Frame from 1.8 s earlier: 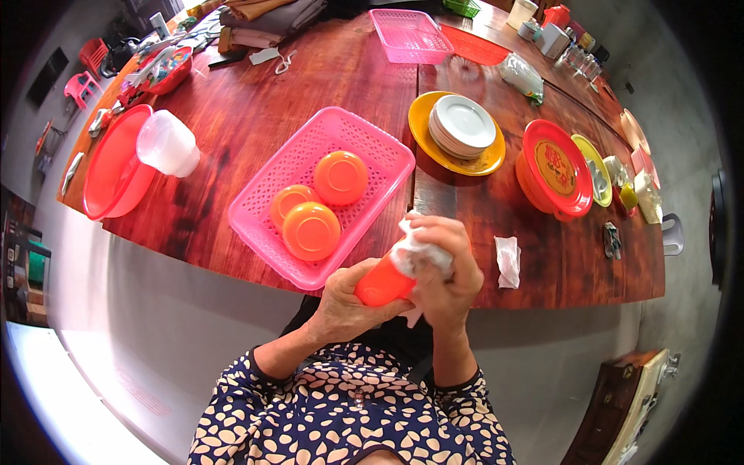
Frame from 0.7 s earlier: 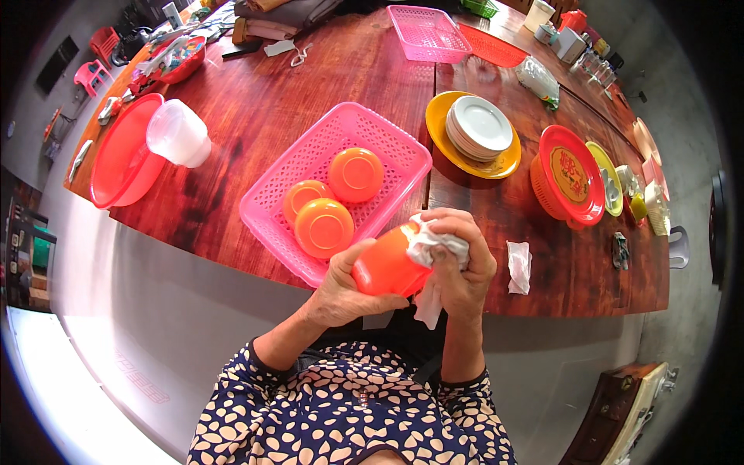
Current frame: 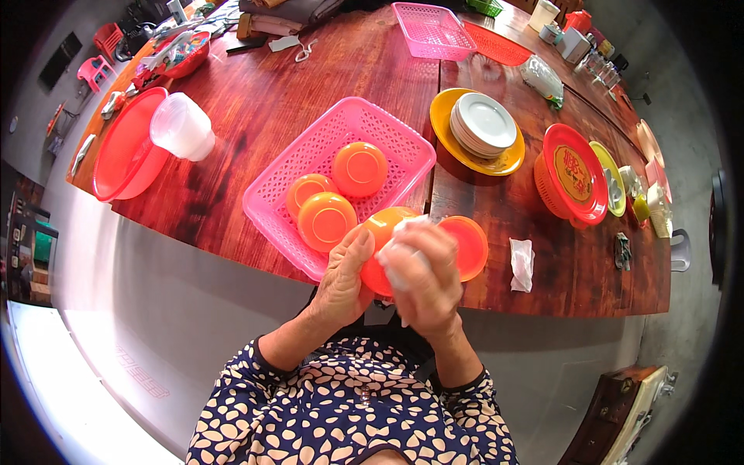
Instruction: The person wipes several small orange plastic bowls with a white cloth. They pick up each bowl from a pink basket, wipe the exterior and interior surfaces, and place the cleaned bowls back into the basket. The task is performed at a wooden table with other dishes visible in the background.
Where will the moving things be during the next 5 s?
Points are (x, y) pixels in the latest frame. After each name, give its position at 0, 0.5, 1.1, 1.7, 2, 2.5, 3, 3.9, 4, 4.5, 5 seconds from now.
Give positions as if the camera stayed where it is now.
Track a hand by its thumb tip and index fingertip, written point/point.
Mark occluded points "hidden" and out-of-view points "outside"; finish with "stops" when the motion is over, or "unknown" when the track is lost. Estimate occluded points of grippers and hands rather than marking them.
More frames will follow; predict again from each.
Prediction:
small orange plastic bowl: (389, 248) (385, 231) (397, 253) (392, 287) (397, 279) (402, 264) (380, 238) (386, 235) (383, 235) (410, 234) (381, 243)
white wiping cloth: (405, 248) (380, 283) (401, 275) (397, 283) (427, 244) (370, 296) (421, 254) (377, 272) (392, 273) (450, 256) (380, 307)
left hand: (356, 230)/(391, 220) (351, 219)/(375, 214) (402, 286)/(406, 269) (413, 316)/(417, 285) (406, 312)/(411, 282) (391, 314)/(395, 291) (375, 268)/(371, 215) (346, 221)/(377, 214) (340, 215)/(373, 204) (368, 221)/(374, 203) (336, 215)/(383, 210)
right hand: (388, 269)/(389, 251) (367, 294)/(372, 279) (395, 286)/(394, 266) (387, 284)/(390, 261) (413, 241)/(428, 216) (367, 297)/(369, 281) (425, 258)/(439, 234) (366, 289)/(367, 276) (383, 284)/(384, 273) (430, 257)/(458, 231) (383, 316)/(373, 289)

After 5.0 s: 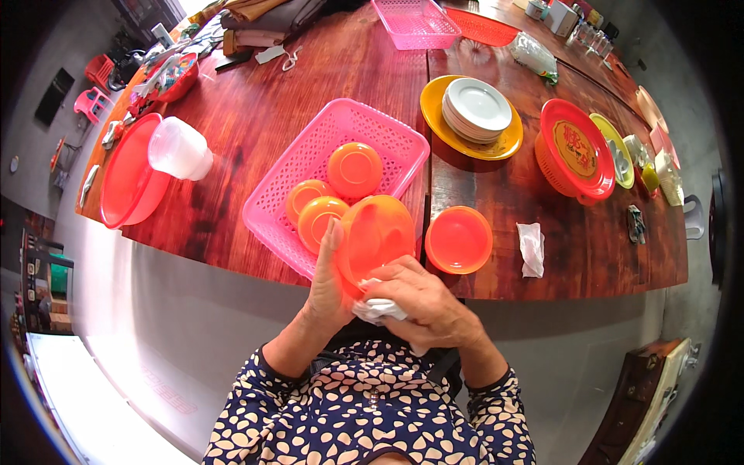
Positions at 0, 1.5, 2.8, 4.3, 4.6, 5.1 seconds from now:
small orange plastic bowl: (375, 242) (376, 244) (375, 255) (373, 258) (383, 277) (387, 287)
white wiping cloth: (380, 307) (370, 292) (375, 267) (404, 299) (404, 259) (405, 277)
left hand: (325, 219)/(375, 208) (320, 227)/(372, 212) (326, 228)/(378, 219) (352, 255)/(370, 214) (399, 321)/(381, 235) (406, 341)/(369, 217)
right hand: (384, 316)/(370, 290) (362, 278)/(359, 251) (377, 285)/(384, 248) (406, 316)/(401, 282) (416, 263)/(409, 230) (413, 280)/(400, 252)

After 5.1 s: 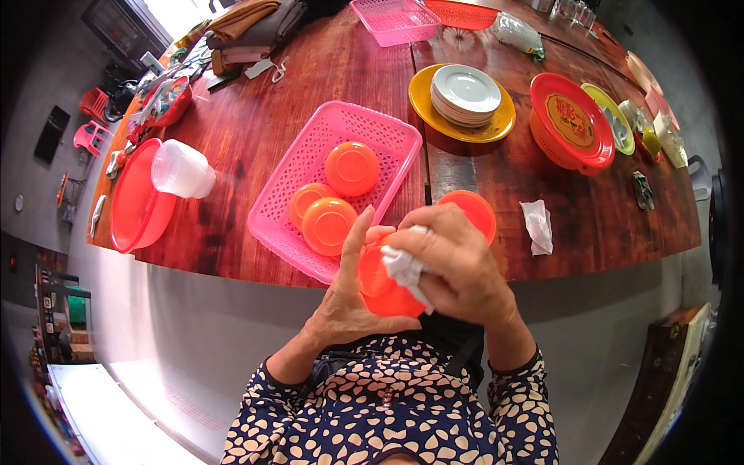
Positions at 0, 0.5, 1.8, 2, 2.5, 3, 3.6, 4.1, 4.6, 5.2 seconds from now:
small orange plastic bowl: (391, 277) (366, 261) (348, 146) (346, 141) stops
small orange plastic bowl: (464, 222) (464, 222) (464, 222) (464, 222) (464, 222) (456, 217) (456, 217) (459, 196) (445, 221) (432, 238)
white wiping cloth: (406, 264) (417, 229) (438, 267) (500, 252) (532, 264) (493, 267) (486, 258) (494, 249) (460, 222) (427, 233)
left hand: (416, 329)/(366, 209) (354, 286)/(352, 210) (371, 149)/(341, 115) (371, 137)/(346, 110) (434, 209)/(422, 204) (420, 202)/(416, 200) (425, 200)/(418, 194) (414, 184)/(414, 177) (426, 214)/(421, 190) (416, 230)/(418, 210)
right hand: (415, 266)/(396, 239) (416, 228)/(404, 209) (452, 275)/(429, 239) (511, 251)/(502, 222) (541, 266)/(540, 237) (499, 264)/(494, 243) (492, 253)/(487, 236) (498, 244)/(496, 229) (454, 218)/(461, 205) (428, 237)/(430, 213)

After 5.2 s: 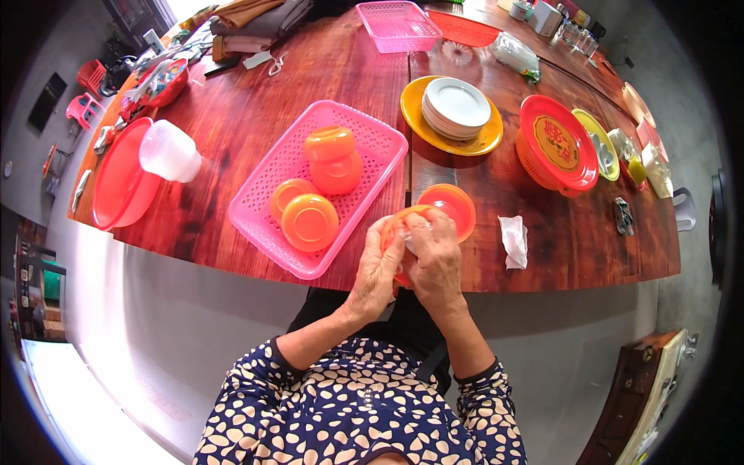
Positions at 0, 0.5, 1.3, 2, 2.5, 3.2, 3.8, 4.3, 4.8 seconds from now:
small orange plastic bowl: (409, 242) (404, 245) (385, 251) (383, 240) (387, 249) (390, 255) (403, 256) (398, 253) (392, 250)
white wiping cloth: (405, 237) (400, 224) (398, 237) (384, 280) (408, 226) (414, 225) (444, 210) (390, 252) (406, 231)
left hand: (394, 234)/(398, 215) (370, 227)/(391, 212) (351, 228)/(372, 213) (366, 236)/(364, 204) (397, 263)/(378, 223) (401, 272)/(379, 233) (365, 237)/(378, 214) (397, 273)/(399, 240) (404, 273)/(399, 251)
right hand: (405, 242)/(409, 219) (397, 238)/(406, 207) (396, 249)/(392, 232) (398, 270)/(392, 245) (403, 232)/(411, 199) (409, 230)/(410, 202) (442, 215)/(447, 186) (381, 272)/(385, 248) (389, 252)/(391, 225)

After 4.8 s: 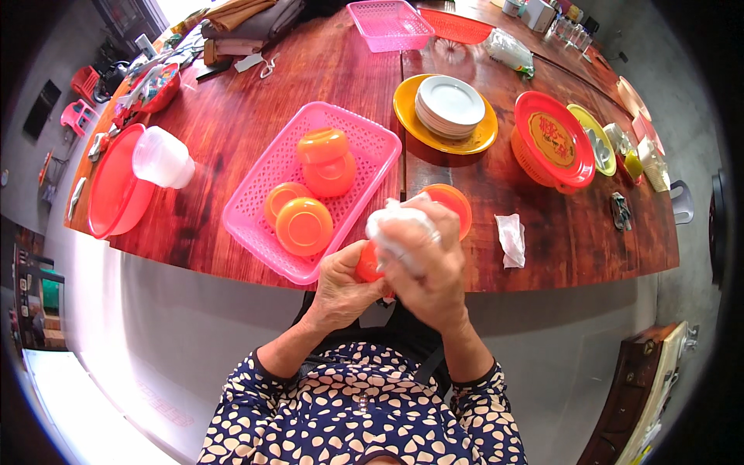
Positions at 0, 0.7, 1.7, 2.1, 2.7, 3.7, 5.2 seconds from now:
small orange plastic bowl: (386, 253) (381, 239) (383, 232) (384, 243) (388, 255) (400, 248) (369, 244)
white wiping cloth: (400, 234) (408, 230) (384, 267) (394, 240) (419, 235) (357, 277) (388, 262)
left hand: (399, 276)/(394, 254) (397, 268)/(389, 240) (348, 231)/(367, 219) (359, 238)/(378, 226) (377, 264)/(388, 255) (386, 293)/(390, 254) (354, 250)/(365, 218)
right hand: (384, 256)/(384, 228) (398, 249)/(414, 214) (376, 292)/(366, 281) (385, 263)/(382, 243) (404, 247)/(405, 223) (361, 296)/(348, 279) (385, 275)/(379, 244)

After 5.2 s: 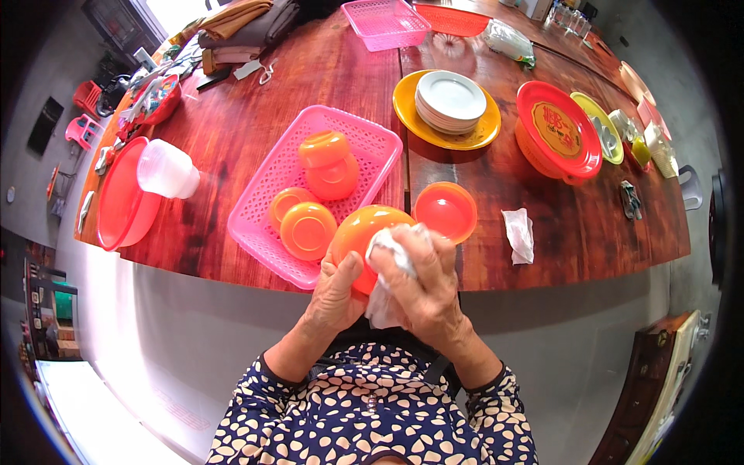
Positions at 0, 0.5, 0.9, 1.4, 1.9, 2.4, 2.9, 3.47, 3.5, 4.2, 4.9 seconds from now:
small orange plastic bowl: (372, 246) (374, 246) (378, 248) (379, 249) (377, 267) (373, 243) (382, 249) (377, 242) (375, 242) (375, 262) (368, 259)
white wiping cloth: (392, 265) (402, 255) (383, 272) (380, 288) (414, 261) (381, 257) (426, 256) (381, 291) (376, 294) (382, 253) (363, 264)
left hand: (357, 254)/(368, 220) (370, 255)/(369, 221) (390, 282)/(380, 240) (386, 294)/(379, 248) (385, 297)/(382, 253) (326, 234)/(369, 221) (328, 230)/(372, 217) (363, 249)/(370, 211) (355, 246)/(369, 215) (333, 237)/(378, 229) (317, 240)/(370, 227)
right hand: (389, 278)/(381, 247) (396, 264)/(391, 239) (384, 294)/(377, 264) (374, 310)/(363, 291) (415, 233)/(410, 211) (362, 278)/(357, 251) (431, 252)/(441, 218) (362, 303)/(371, 260) (362, 307)/(364, 265) (379, 272)/(378, 238) (369, 287)/(363, 260)

